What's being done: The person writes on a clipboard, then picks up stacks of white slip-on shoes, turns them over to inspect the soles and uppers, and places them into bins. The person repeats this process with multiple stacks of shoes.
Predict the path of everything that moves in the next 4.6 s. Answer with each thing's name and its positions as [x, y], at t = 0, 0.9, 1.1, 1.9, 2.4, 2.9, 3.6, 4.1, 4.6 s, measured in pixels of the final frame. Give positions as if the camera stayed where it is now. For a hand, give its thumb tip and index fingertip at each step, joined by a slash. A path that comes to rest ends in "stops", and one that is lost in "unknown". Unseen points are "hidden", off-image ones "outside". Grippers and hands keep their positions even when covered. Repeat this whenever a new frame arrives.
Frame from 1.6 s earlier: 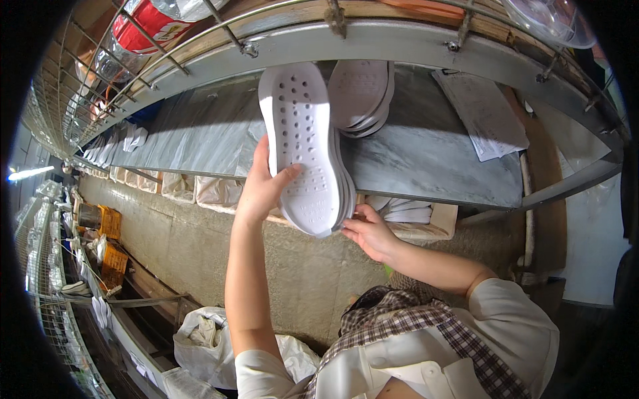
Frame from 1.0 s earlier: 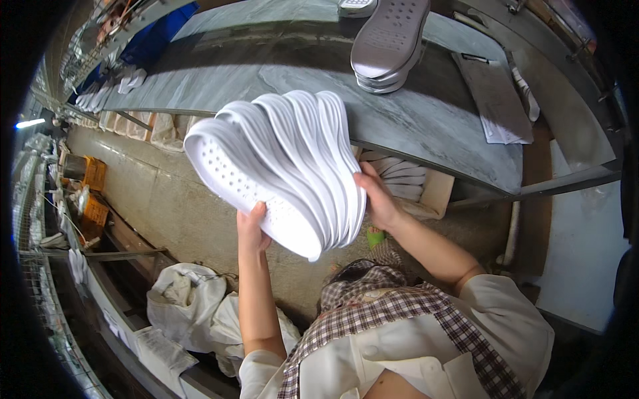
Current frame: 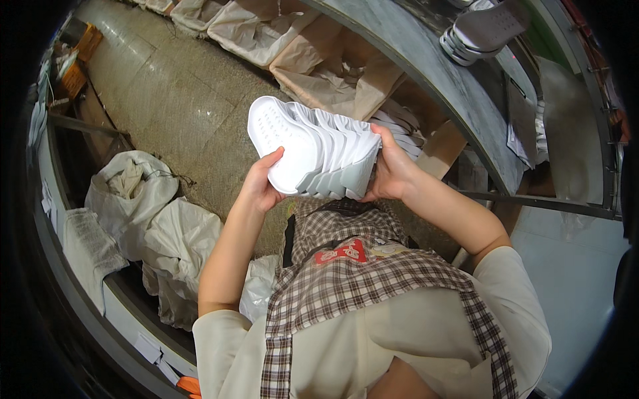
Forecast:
stack of white shoe soles: [315, 150] [316, 155] [314, 154] [307, 152] [293, 142] [283, 144] [264, 110] [260, 73] [304, 145]
left hand: [280, 148]/[293, 150] [273, 153]/[290, 153] [269, 154]/[288, 149] [254, 156]/[275, 147] [231, 161]/[255, 141] [224, 167]/[248, 144] [218, 163]/[234, 134] [198, 153]/[216, 118] [247, 161]/[260, 130]
right hand: [371, 122]/[343, 144] [382, 124]/[348, 143] [385, 122]/[348, 141] [386, 110]/[343, 129] [380, 69]/[333, 104] [368, 68]/[326, 103] [387, 109]/[346, 72] [384, 133]/[374, 59] [374, 99]/[359, 80]

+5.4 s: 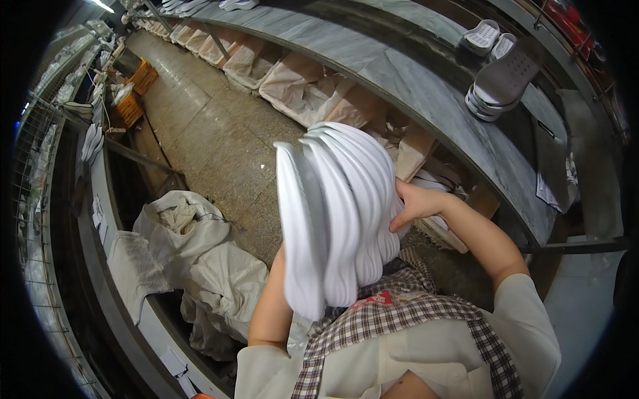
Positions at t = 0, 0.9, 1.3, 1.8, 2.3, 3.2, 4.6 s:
stack of white shoe soles: [337, 214] [361, 226] [317, 220] [329, 225] [335, 231] [341, 230] [369, 249]
left hand: [315, 240]/[328, 208] [327, 265]/[334, 219] [299, 247]/[316, 212] [307, 235]/[330, 205] [323, 227]/[348, 201] [309, 224]/[332, 197] [343, 247]/[339, 236]
right hand: [391, 231]/[376, 170] [396, 228]/[368, 182] [380, 195]/[360, 172] [380, 194]/[358, 201] [387, 213]/[360, 208] [397, 209]/[366, 210] [400, 231]/[381, 230]

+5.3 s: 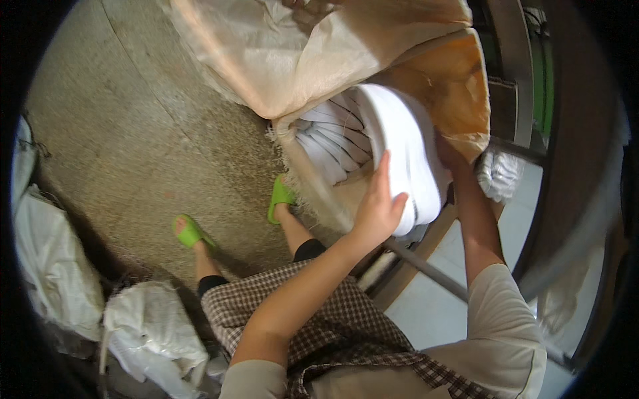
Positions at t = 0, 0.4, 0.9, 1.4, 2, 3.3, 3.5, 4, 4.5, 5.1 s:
stack of white shoe soles: [401, 155] [398, 118] [398, 133] [386, 123] hidden hidden hidden hidden hidden hidden
left hand: [406, 196]/[383, 153] [396, 151]/[382, 136] [372, 205]/[374, 188] [319, 224]/[319, 213] [129, 347]/[109, 332] unknown
right hand: [437, 124]/[422, 128] [430, 88]/[434, 88] [401, 101]/[415, 102] [403, 99]/[415, 98] [555, 272]/[536, 193] [574, 149]/[571, 142] [575, 209]/[562, 187] [551, 307]/[531, 236] [566, 305]/[554, 224] unknown

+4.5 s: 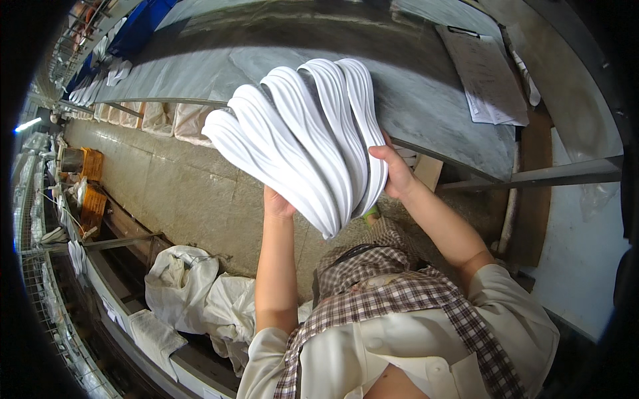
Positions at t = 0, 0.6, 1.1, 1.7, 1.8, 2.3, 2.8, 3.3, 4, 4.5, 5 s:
stack of white shoe soles: [305, 142] [261, 174] [230, 225] [233, 253] [234, 255] [235, 256] [261, 256] [268, 253] [353, 73] [373, 53] [373, 53]
single white shoe sole: [268, 178] [218, 230] [202, 252] [199, 254] [200, 257] [198, 260] [223, 255] [231, 249] [337, 61] [275, 89] [202, 221]
left hand: [271, 166]/[289, 149] [234, 196]/[254, 169] [198, 245]/[209, 211] [191, 245]/[211, 226] [191, 248]/[211, 227] [191, 251]/[211, 230] [218, 248]/[244, 235] [232, 244]/[254, 234] [333, 56]/[320, 40] [271, 97]/[270, 86] [210, 233]/[210, 218]
right hand: [372, 149]/[364, 125] [352, 182]/[332, 132] [314, 196]/[289, 185] [272, 208]/[253, 238] [269, 211]/[252, 241] [269, 215]/[251, 246] [295, 222]/[276, 251] [304, 224]/[291, 249] [384, 75]/[371, 78] [406, 207]/[403, 212] [349, 260]/[347, 256]

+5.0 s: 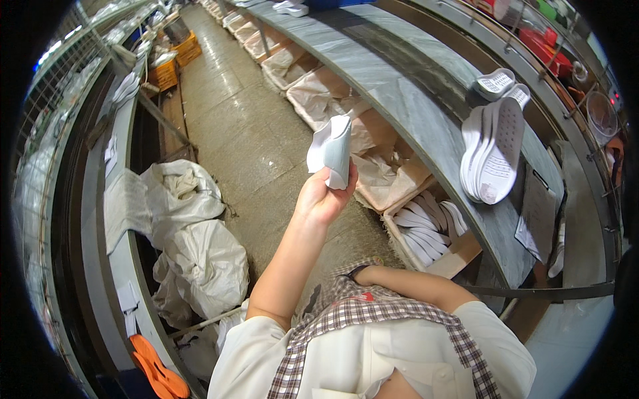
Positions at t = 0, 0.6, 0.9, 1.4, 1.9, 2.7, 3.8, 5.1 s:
single white shoe sole: [332, 150] [253, 170] [229, 168] [192, 178] [155, 193] [157, 147] hidden hidden
red pen: hidden hidden [373, 189] [321, 223] [263, 220] hidden hidden hidden
left hand: [330, 162]/[337, 155] [262, 176]/[255, 165] [248, 183]/[223, 172] [221, 197]/[191, 185] [193, 210]/[166, 203] [167, 157]/[151, 165] [183, 114]/[182, 121] [299, 194]/[294, 184]
right hand: [356, 284]/[354, 281] [357, 272]/[358, 270] [389, 183]/[378, 185] [295, 207]/[307, 203] [249, 228]/[260, 224] [259, 186]/[258, 188] [234, 143]/[238, 143] [474, 80]/[476, 84]

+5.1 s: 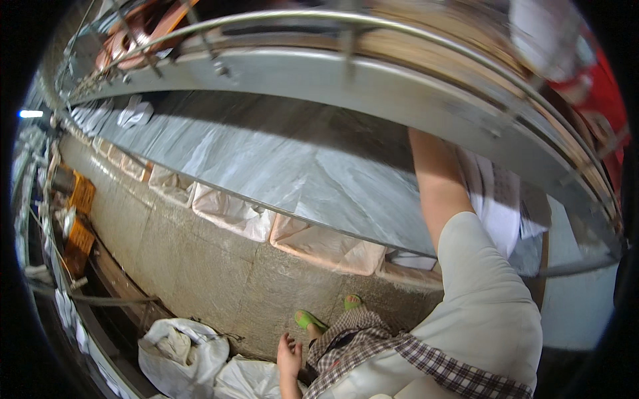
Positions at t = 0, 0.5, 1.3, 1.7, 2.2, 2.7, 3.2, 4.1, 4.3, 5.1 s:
pair of white shoe soles: hidden [355, 138] [238, 394] outside [236, 386] [232, 395] outside outside [220, 392] outside
left hand: [301, 344]/[288, 334] [280, 306]/[265, 290] [244, 352]/[263, 345] [242, 363]/[258, 356] [233, 365]/[251, 351] [227, 369]/[244, 355] [220, 393]/[217, 363] [223, 382]/[234, 368] [232, 371]/[225, 350] [213, 380]/[224, 371]
right hand: [423, 91]/[424, 93] [366, 181]/[361, 171] [248, 384]/[235, 362] [243, 397]/[232, 374] outside/[238, 363] outside/[247, 368] outside/[227, 372] [271, 379]/[240, 374] [271, 376]/[250, 352] outside/[211, 394]

